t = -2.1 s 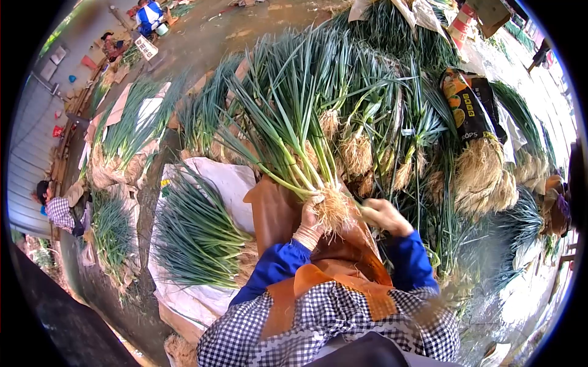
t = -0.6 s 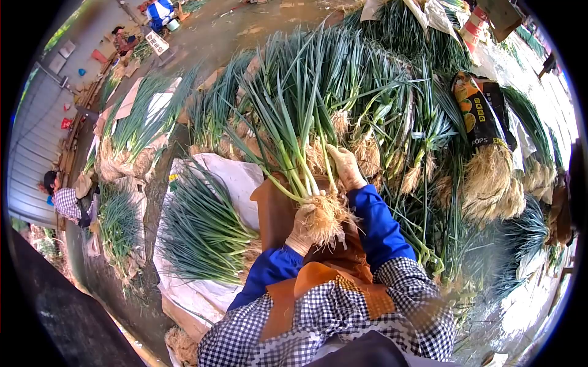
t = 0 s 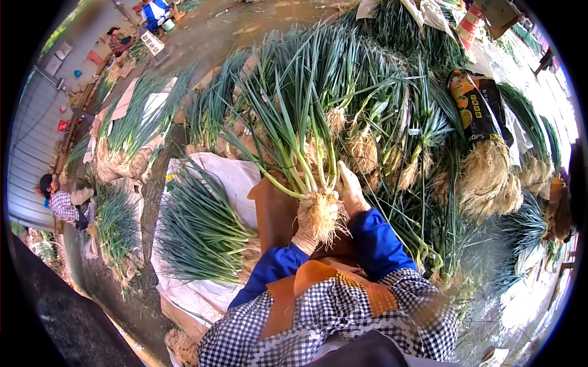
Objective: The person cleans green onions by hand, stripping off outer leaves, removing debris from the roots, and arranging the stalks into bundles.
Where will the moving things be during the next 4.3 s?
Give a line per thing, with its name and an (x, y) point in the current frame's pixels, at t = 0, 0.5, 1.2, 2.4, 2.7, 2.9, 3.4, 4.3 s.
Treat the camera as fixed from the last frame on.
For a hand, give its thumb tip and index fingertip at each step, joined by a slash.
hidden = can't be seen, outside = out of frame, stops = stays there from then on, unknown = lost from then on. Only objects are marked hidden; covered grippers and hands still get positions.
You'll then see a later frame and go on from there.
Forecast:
large bunch of green onions: (301, 154) (299, 149) (302, 157) (298, 154) (303, 155) (303, 157) (296, 156) (308, 164)
left hand: (311, 199)/(326, 192) (319, 196)/(328, 197) (314, 194)/(330, 188) (302, 193)/(318, 185) (307, 194)/(319, 185) (307, 192)/(322, 184) (301, 198)/(312, 189) (326, 208)/(336, 198)
right hand: (341, 166)/(333, 172) (323, 152)/(321, 154) (396, 219)/(403, 218) (328, 152)/(325, 156) (356, 215)/(354, 218) (407, 226)/(407, 229) (340, 205)/(343, 204) (341, 181)/(343, 175)

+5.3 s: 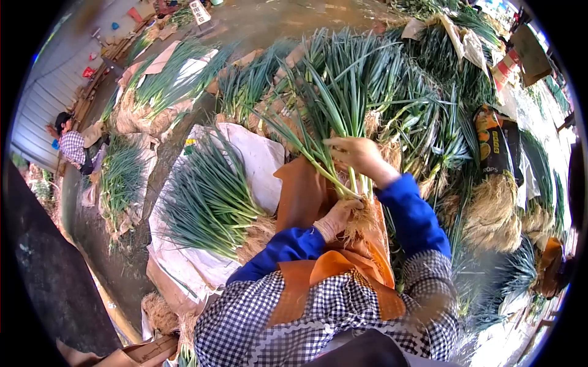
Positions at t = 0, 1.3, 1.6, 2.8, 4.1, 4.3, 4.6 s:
large bunch of green onions: (342, 147) (178, 86) (106, 143) hidden hidden hidden hidden
left hand: (360, 205)/(363, 202) (134, 127)/(164, 101) (111, 183)/(118, 164) (245, 205)/(239, 198) (414, 210)/(415, 212) (403, 212)/(403, 213) (402, 201)/(402, 207)
right hand: (337, 155)/(332, 144) (364, 176)/(365, 168) (369, 176)/(369, 171) (431, 268)/(436, 264) (424, 195)/(417, 197) (415, 199)/(413, 204) (418, 245)/(417, 245)

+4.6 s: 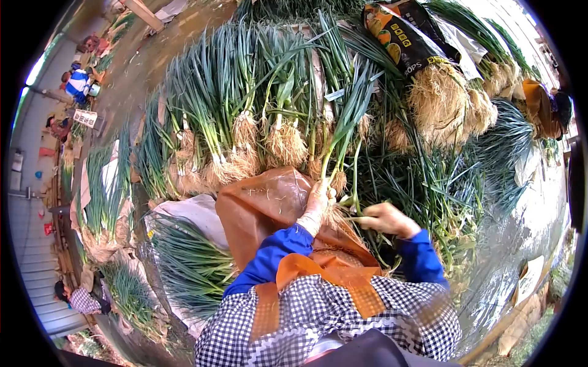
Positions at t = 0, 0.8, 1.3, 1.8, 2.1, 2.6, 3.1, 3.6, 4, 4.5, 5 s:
small bunch of green onions: (336, 143) (336, 150) (340, 150) (340, 153) (321, 135) (336, 152) (339, 153) (338, 151) (334, 149) (340, 152) (339, 151)
left hand: (325, 178)/(330, 183) (324, 181)/(332, 187) (339, 195)/(331, 181) (337, 194)/(338, 186) (317, 180)/(322, 173) (345, 199)/(346, 195) (342, 193)/(342, 190) (338, 190)/(340, 190) (331, 186)/(335, 186) stops
right hand: (365, 214)/(368, 211) (344, 195)/(342, 200) (336, 175)/(338, 179) (337, 184)/(341, 184) (352, 155)/(354, 157) (346, 168)/(347, 174) (347, 190)/(358, 200) (366, 184)/(371, 183) (364, 234)/(370, 232) (333, 202)/(335, 201) (334, 200)/(339, 186)

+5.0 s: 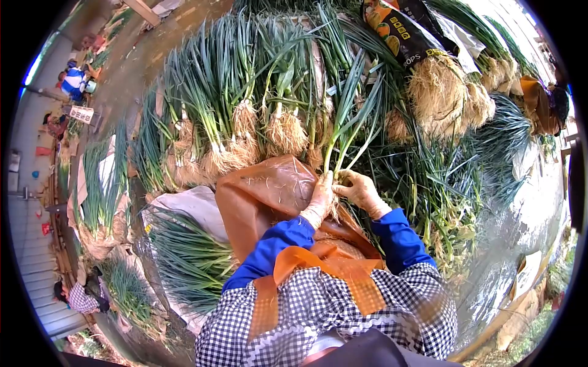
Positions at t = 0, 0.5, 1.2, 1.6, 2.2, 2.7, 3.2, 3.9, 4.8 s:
small bunch of green onions: (340, 139) (338, 140) (339, 140) (339, 138) (307, 111) (244, 113) (309, 140) (321, 138) (323, 136)
left hand: (329, 172)/(336, 174) (332, 171)/(336, 174) (338, 173)/(348, 171) (337, 173)/(343, 174) (288, 149)/(286, 155) (265, 138)/(268, 149) (345, 179)/(345, 174) (339, 172)/(341, 170) (346, 177)/(343, 169)
right hand: (336, 187)/(341, 173) (339, 236)/(338, 243) (362, 174)/(362, 173) (336, 155)/(331, 159) (404, 195)/(410, 193) (354, 99)/(359, 101) (355, 160)/(357, 162) (352, 171)/(351, 170) (337, 151)/(350, 152)

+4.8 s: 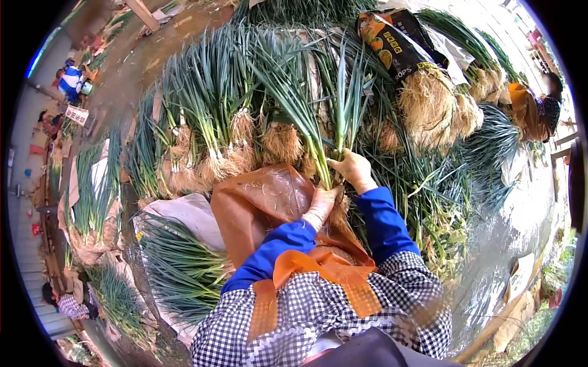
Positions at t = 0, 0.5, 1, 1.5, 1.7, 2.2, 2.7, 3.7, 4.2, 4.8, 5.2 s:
small bunch of green onions: (318, 145) (320, 146) (315, 143) (316, 143) (315, 143) (322, 142) (315, 138) (284, 151) (279, 151) (284, 152) (289, 152)
left hand: (340, 184)/(337, 178) (338, 187)/(335, 179) (326, 179)/(326, 175) (323, 177)/(329, 177) (319, 176)/(326, 176) (330, 177)/(335, 177) (331, 183)/(335, 180) (332, 193)/(329, 188) (326, 188)/(321, 187) (327, 189)/(324, 188) (331, 192)/(326, 185)
right hand: (332, 159)/(344, 160) (336, 162)/(341, 151) (362, 232)/(363, 232) (333, 156)/(323, 163) (334, 158)/(325, 165) (358, 185)/(359, 184) (338, 162)/(337, 162) (335, 175)/(332, 178) (410, 175)/(409, 177) (322, 169)/(331, 174) (344, 177)/(350, 171)

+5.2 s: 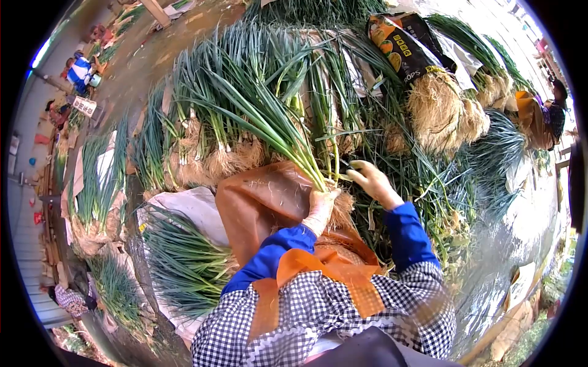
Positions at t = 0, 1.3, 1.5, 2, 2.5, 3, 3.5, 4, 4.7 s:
small bunch of green onions: (299, 149) (289, 147) (290, 149) (300, 152) (295, 150) (287, 153) (282, 153) (290, 152) (288, 152)
left hand: (338, 190)/(334, 183) (323, 181)/(327, 179) (321, 181)/(323, 179) (338, 192)/(342, 187) (328, 189)/(331, 187) (325, 191)/(328, 189) (317, 185)/(318, 182) (330, 193)/(325, 188) (327, 188)/(323, 179)
right hand: (352, 174)/(358, 170) (327, 137)/(323, 142) (330, 155)/(334, 162) (368, 169)/(364, 170) (422, 203)/(423, 199) (333, 137)/(321, 143) (358, 210)/(364, 208) (326, 158)/(337, 165) (324, 159)/(322, 168)

